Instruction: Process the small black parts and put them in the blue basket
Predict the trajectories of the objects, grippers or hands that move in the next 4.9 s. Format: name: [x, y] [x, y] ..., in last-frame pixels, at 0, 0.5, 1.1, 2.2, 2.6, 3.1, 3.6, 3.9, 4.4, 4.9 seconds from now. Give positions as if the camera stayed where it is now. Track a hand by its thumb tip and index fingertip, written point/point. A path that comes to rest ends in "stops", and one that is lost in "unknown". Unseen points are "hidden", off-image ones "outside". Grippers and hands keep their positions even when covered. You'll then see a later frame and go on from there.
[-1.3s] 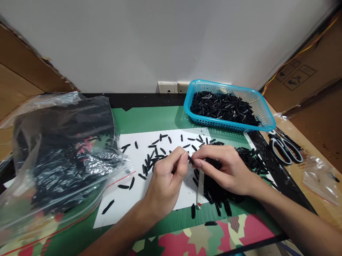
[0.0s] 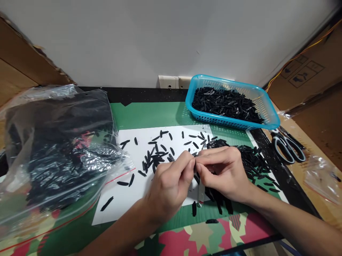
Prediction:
small black part: [195, 163] [193, 160] [191, 158] [199, 145] hidden hidden hidden hidden hidden hidden
small black part: hidden hidden hidden hidden hidden hidden hidden [199, 132] [198, 135] [197, 141]
left hand: [190, 165]/[189, 177] [189, 155]/[188, 171] [189, 152]/[184, 169] [190, 151]/[181, 174] [174, 141]/[183, 149] [173, 144]/[185, 142] [180, 138]/[188, 152] [204, 121]/[195, 134] [198, 130]/[194, 146] [195, 139]/[189, 156]
right hand: [196, 171]/[204, 188] [193, 167]/[194, 177] [194, 159]/[194, 169] [206, 144]/[205, 153] [193, 130]/[189, 127] [175, 178]/[172, 186] [185, 160]/[180, 165] [205, 134]/[200, 134] [203, 139]/[201, 132] [201, 142]/[202, 139]

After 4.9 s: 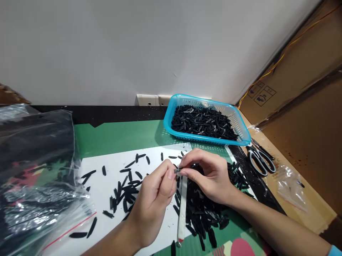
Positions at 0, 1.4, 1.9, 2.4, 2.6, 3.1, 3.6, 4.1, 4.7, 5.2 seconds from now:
left hand: [174, 169]/[169, 189] [173, 169]/[174, 191] [172, 171]/[170, 193] [173, 172]/[170, 199] [173, 172]/[170, 198] [166, 161]/[170, 182] [164, 164]/[176, 153] [159, 173]/[177, 161] [176, 177]/[176, 184] [175, 173]/[172, 197]
right hand: [180, 173]/[181, 170] [183, 169]/[182, 172] [179, 180]/[179, 182] [181, 171]/[181, 179] [181, 172]/[183, 184] [194, 166]/[207, 182] [172, 197]/[163, 195] [167, 205]/[164, 211] [179, 173]/[180, 179] [183, 176]/[182, 175]

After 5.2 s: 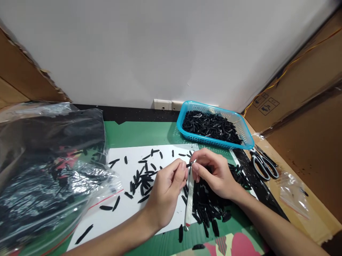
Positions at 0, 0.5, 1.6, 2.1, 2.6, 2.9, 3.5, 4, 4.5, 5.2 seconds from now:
left hand: [187, 162]/[183, 182] [185, 163]/[183, 180] [190, 164]/[190, 180] [191, 164]/[190, 180] [192, 164]/[189, 181] [191, 164]/[188, 180] [191, 172]/[188, 185] [189, 172]/[186, 186] [188, 170]/[188, 182] [187, 160]/[184, 176]
right hand: [193, 166]/[192, 165] [193, 164]/[192, 165] [192, 164]/[191, 166] [192, 163]/[190, 167] [192, 163]/[190, 167] [193, 163]/[191, 168] [194, 166]/[189, 172] [196, 167]/[187, 170] [197, 167]/[189, 167] [194, 162]/[191, 162]

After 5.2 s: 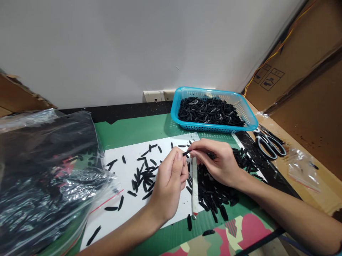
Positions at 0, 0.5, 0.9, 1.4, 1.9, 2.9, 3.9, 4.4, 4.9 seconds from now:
handful of small black parts: hidden hidden hidden hidden hidden hidden [178, 184] [177, 178] [178, 176]
left hand: [184, 152]/[184, 169] [185, 153]/[183, 169] [184, 153]/[185, 166] [182, 153]/[183, 168] [184, 153]/[185, 167] [170, 149]/[180, 162] [178, 149]/[183, 163] [183, 156]/[189, 158] [182, 153]/[188, 152]
right hand: [193, 152]/[189, 154] [192, 152]/[192, 158] [192, 153]/[191, 156] [191, 153]/[191, 159] [189, 151]/[189, 155] [194, 113]/[187, 102] [173, 196]/[161, 185] [174, 186]/[170, 178] [185, 171]/[177, 173]

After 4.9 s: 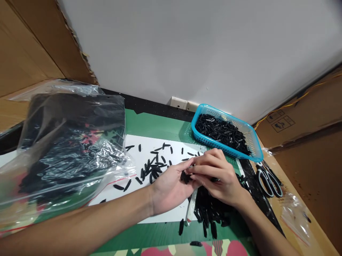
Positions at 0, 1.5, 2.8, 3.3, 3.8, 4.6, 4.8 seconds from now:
small black part: hidden [201, 162] [194, 163] [195, 161] [206, 152] hidden hidden
left hand: [194, 158]/[200, 158] [198, 160]/[196, 175] [193, 157]/[189, 175] [194, 156]/[193, 175] [192, 154]/[193, 171] [188, 155]/[194, 156] [191, 154]/[196, 157]
right hand: [195, 174]/[189, 173] [202, 164]/[204, 162] [196, 165]/[198, 163] [196, 166]/[198, 163] [209, 152]/[208, 149] [183, 175]/[183, 176] [185, 175]/[184, 173]

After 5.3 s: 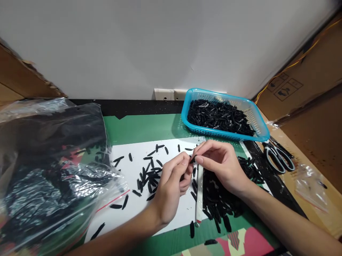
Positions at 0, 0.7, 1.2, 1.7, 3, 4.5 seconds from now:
left hand: [189, 156]/[188, 173] [185, 156]/[184, 171] [187, 156]/[188, 171] [190, 159]/[191, 171] [186, 157]/[182, 176] [180, 154]/[190, 164]
right hand: [194, 160]/[196, 159] [192, 162]/[194, 164] [194, 154]/[194, 160] [194, 156]/[195, 161] [192, 158]/[194, 161] [194, 160]/[187, 157]

